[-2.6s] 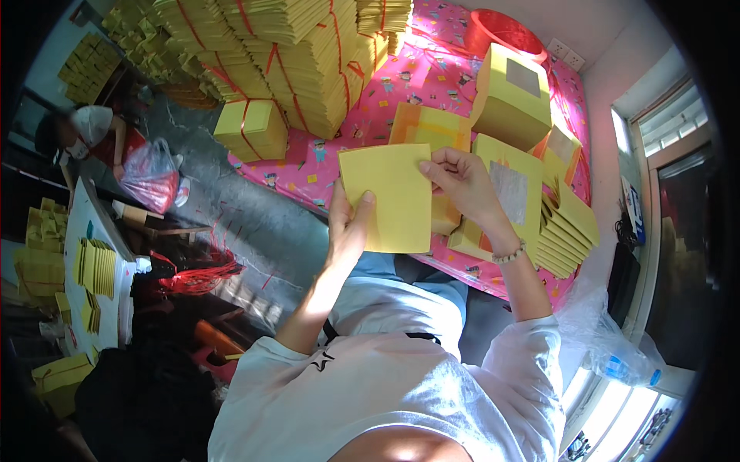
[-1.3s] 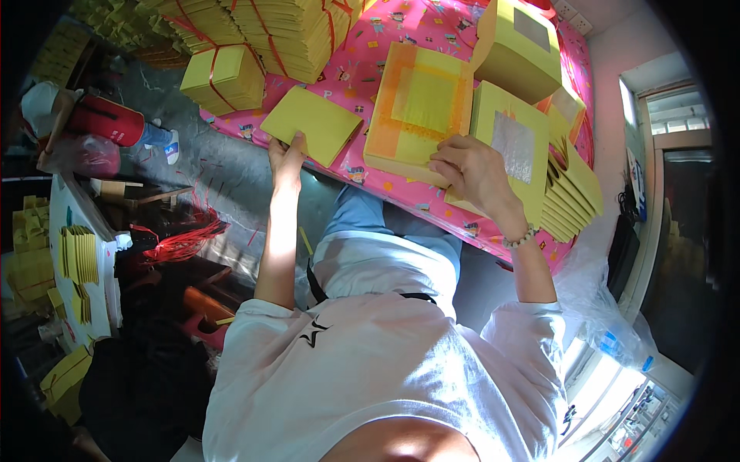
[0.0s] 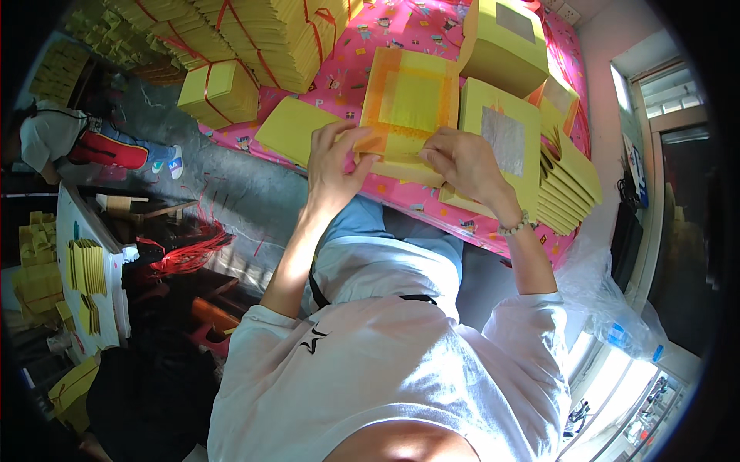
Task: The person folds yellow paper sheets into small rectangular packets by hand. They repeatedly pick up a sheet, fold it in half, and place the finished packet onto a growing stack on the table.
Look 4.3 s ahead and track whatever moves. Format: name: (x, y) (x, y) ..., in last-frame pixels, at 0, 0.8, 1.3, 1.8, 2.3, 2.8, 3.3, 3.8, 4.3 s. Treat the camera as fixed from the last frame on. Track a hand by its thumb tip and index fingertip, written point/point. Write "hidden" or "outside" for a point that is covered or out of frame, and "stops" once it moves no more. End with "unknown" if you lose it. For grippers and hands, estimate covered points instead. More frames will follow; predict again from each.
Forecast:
yellow paper sheets with orange print: (410, 102) (409, 96) (424, 90) (427, 110) (429, 108) (432, 107) (422, 108) stops
left hand: (370, 157)/(368, 130) (369, 115)/(377, 94) (395, 120)/(387, 88) (408, 113)/(409, 81) (410, 91)/(419, 81) (408, 93)/(416, 80) (396, 112)/(398, 95) (395, 112)/(395, 97) (402, 90)/(409, 80)
right hand: (430, 155)/(435, 156) (430, 135)/(470, 66) (419, 136)/(438, 82) (433, 122)/(440, 91) (445, 108)/(435, 98) (441, 114)/(440, 93) (425, 132)/(432, 100) (424, 129)/(430, 104) (430, 101)/(430, 89)

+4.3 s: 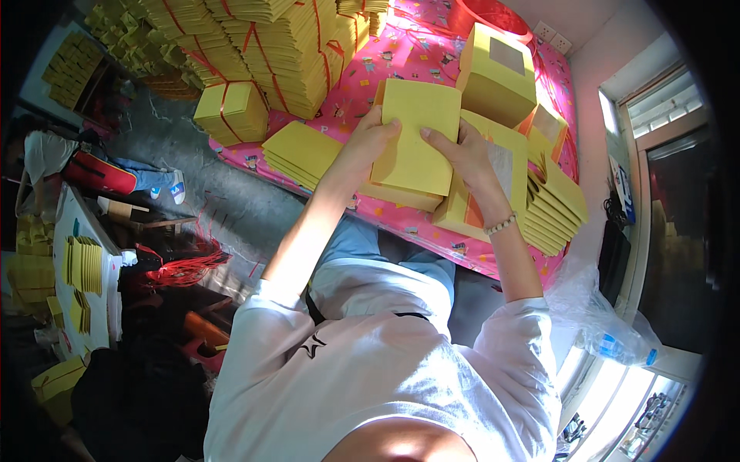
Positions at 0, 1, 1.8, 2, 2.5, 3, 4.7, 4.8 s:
yellow paper sheets with orange print: (417, 135) (419, 140) (361, 177) (346, 189) (346, 195) (349, 197) (285, 144) (289, 143)
left hand: (401, 120)/(408, 111) (403, 120)/(411, 110) (351, 167)/(345, 145) (335, 178)/(327, 154) (328, 183)/(330, 164) (322, 185)/(329, 169) (261, 161)/(263, 146) (267, 156)/(267, 141)
right hand: (426, 131)/(427, 120) (426, 133)/(427, 123) (395, 143)/(389, 138) (380, 134)/(382, 144) (382, 145)/(376, 151) (381, 173)/(379, 173) (331, 202)/(326, 172) (332, 206)/(327, 177)

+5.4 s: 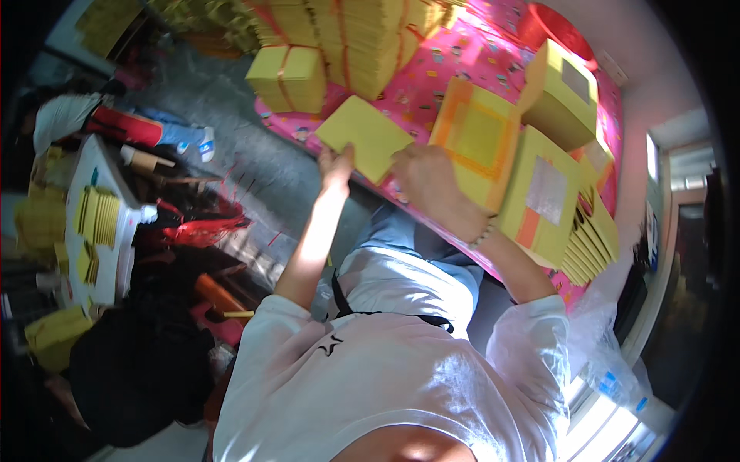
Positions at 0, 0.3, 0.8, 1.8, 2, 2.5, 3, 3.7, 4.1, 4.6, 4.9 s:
yellow paper sheets with orange print: (475, 139) (475, 139) (475, 139) (475, 139) (475, 139) (479, 139) (480, 139) (484, 134) (493, 139) (486, 138) (497, 139)
left hand: (351, 145)/(343, 131) (363, 140)/(353, 130) (382, 154)/(382, 141) (429, 182)/(438, 162) (427, 182)/(434, 167) (429, 171)/(430, 165) (429, 171)/(430, 165) (459, 181)/(466, 165) (459, 157)/(467, 136) (456, 154)/(452, 124) (479, 149)/(478, 115)
right hand: (401, 177)/(402, 168) (396, 156)/(399, 136) (399, 153)/(397, 133) (488, 208)/(496, 191) (491, 203)/(498, 203) (495, 195)/(499, 195) (495, 195)/(499, 195) (499, 185)/(503, 186) (504, 170)/(542, 124) (475, 173)/(485, 138) (490, 157)/(500, 132)

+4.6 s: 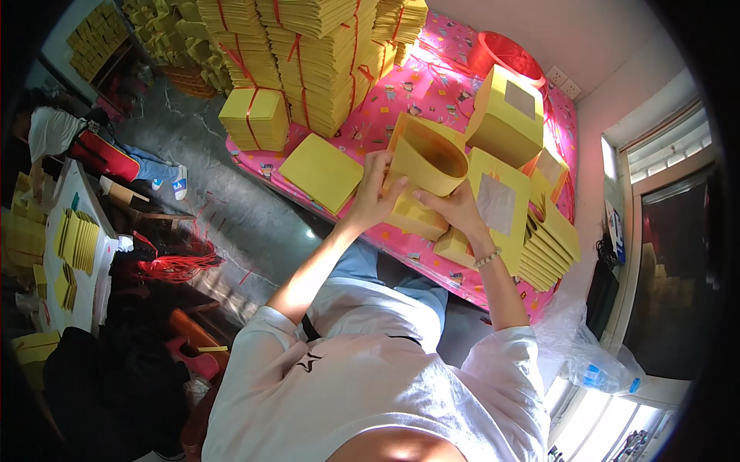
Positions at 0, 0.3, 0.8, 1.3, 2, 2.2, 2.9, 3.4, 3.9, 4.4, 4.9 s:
yellow paper sheets with orange print: (428, 162) (437, 161) (437, 170) (438, 171) (443, 184) (437, 184) (417, 193) (396, 205) (368, 206) (334, 206) (311, 188)
left hand: (401, 180)/(397, 153) (420, 171)/(417, 141) (425, 157)/(431, 148) (426, 160)/(434, 148) (417, 182)/(419, 162) (413, 183)/(415, 164) (389, 188)/(394, 169) (370, 199)/(375, 184) (345, 196)/(349, 180) (314, 206)/(314, 188) (290, 198)/(292, 185)
right hand: (418, 194)/(426, 161) (431, 177)/(440, 155) (446, 163)/(445, 154) (446, 167)/(448, 155) (436, 195)/(460, 158) (432, 199)/(456, 161) (439, 175)/(432, 168) (421, 175)/(412, 179) (387, 206)/(383, 206) (364, 233)/(369, 229) (354, 196)/(361, 191)

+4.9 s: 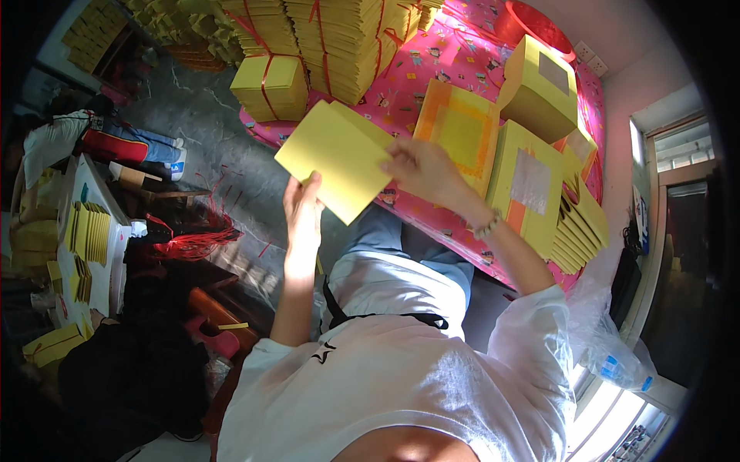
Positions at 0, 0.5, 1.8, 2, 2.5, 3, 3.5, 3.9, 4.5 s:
yellow paper sheets with orange print: (336, 161) (348, 140) (345, 136) stops
yellow paper sheets with orange print: (458, 133) (458, 133) (458, 133) (458, 133) (458, 136) (457, 135) (455, 121) (443, 88) (365, 76)
left hand: (314, 172)/(315, 157) (337, 148)/(336, 144) (323, 143)/(294, 135) (373, 164)/(363, 143) (407, 177)/(408, 164) (412, 182)/(409, 164) (434, 151)/(442, 135) (404, 149)/(405, 133) (326, 189)/(266, 190)
right hand: (385, 169)/(391, 163) (389, 140)/(396, 129) (463, 191)/(464, 187) (465, 190)/(464, 187) (466, 186)/(466, 184) (468, 186)/(467, 185) (494, 144)/(503, 114) (517, 87)/(467, 69) (395, 114)/(396, 63)

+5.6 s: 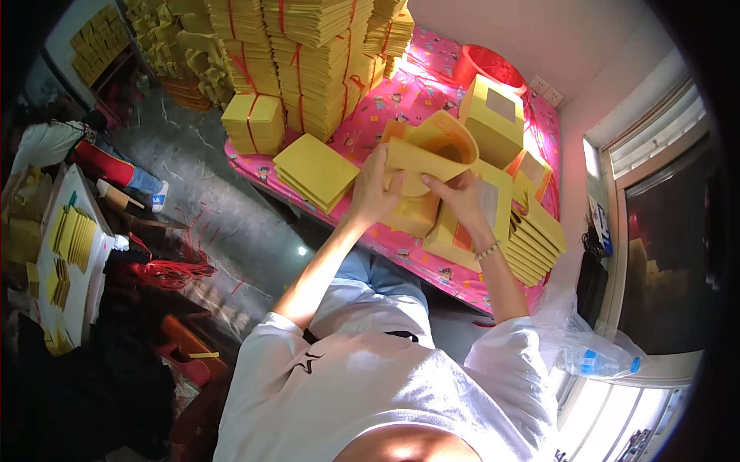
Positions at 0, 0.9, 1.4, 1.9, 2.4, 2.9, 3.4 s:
yellow paper sheets with orange print: (431, 156) (414, 158) (407, 158) (407, 157) (410, 165) (424, 165) (423, 168)
left hand: (400, 176)/(394, 147) (400, 163)/(395, 141) (395, 143)/(398, 140) (395, 144)/(396, 135) (387, 159)/(386, 143) (404, 171)/(397, 150) (397, 166)/(392, 150)
right hand: (424, 179)/(431, 155) (416, 169)/(420, 153) (414, 146)/(414, 139) (415, 151)/(419, 136) (414, 173)/(419, 152) (429, 178)/(434, 159) (422, 182)/(424, 164)

